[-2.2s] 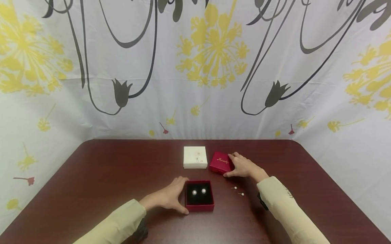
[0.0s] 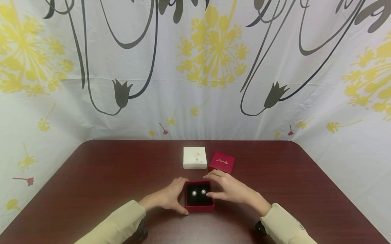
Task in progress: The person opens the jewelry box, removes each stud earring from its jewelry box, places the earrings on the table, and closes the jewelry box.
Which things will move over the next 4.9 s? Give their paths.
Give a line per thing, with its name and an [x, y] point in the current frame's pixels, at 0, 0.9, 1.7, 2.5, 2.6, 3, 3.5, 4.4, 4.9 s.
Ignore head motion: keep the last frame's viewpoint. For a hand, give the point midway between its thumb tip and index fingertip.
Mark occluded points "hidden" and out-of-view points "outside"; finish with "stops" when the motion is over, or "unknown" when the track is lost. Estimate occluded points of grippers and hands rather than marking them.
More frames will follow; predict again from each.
large pearl stud earring: [203, 192] [203, 192] [203, 192] [204, 192] [204, 191] [205, 190] [208, 187] [223, 178] [231, 181]
right hand: [209, 187] [207, 195] [206, 194] [206, 194] [206, 193] [207, 192] [210, 189] [226, 181] [234, 181]

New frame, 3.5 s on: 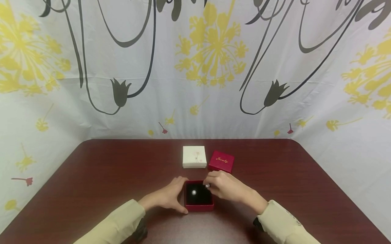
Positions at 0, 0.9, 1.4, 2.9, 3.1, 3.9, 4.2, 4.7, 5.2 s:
large pearl stud earring: [208, 186] [223, 177] [231, 180] [234, 189] stops
right hand: [210, 188] [225, 180] [234, 180] [238, 190] [237, 191] [237, 191] [237, 190] [232, 184] [225, 180]

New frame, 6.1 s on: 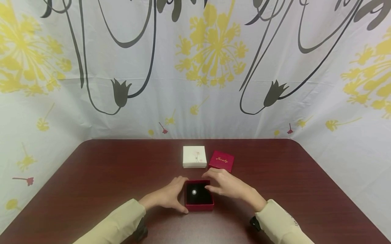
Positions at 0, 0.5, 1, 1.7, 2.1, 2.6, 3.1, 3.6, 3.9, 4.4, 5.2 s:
large pearl stud earring: [194, 192] [194, 192] [194, 192] [194, 192] [194, 192] [194, 192] [194, 193] [194, 193] [196, 190] [201, 185] [218, 180]
right hand: [207, 184] [201, 189] [199, 190] [198, 193] [197, 194] [197, 195] [196, 194] [196, 194] [198, 192] [204, 187] [221, 182]

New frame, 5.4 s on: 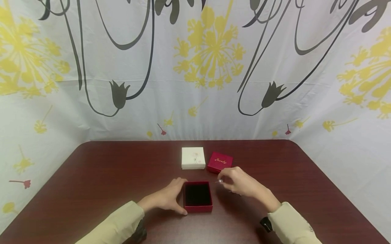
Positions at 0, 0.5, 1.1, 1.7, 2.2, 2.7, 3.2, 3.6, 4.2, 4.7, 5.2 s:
large pearl stud earring: [220, 181] [227, 185] [230, 188] [230, 190] stops
right hand: [224, 183] [230, 186] [233, 189] [233, 191] [233, 192] [232, 193] [232, 192] [231, 191] [230, 181] [228, 174] [227, 168]

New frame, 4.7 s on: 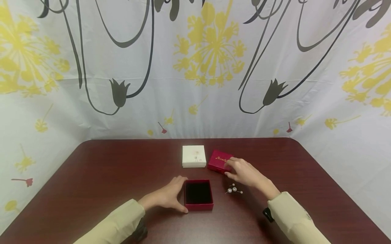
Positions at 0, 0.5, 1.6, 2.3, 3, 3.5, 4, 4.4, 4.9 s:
red jewelry box lid: [221, 162] [221, 162] [220, 162] [220, 162] [221, 163] [222, 162] [216, 168] [209, 175] [204, 186]
right hand: [228, 172] [227, 166] [227, 164] [227, 164] [229, 165] [230, 164] [224, 170] [217, 177] [211, 187]

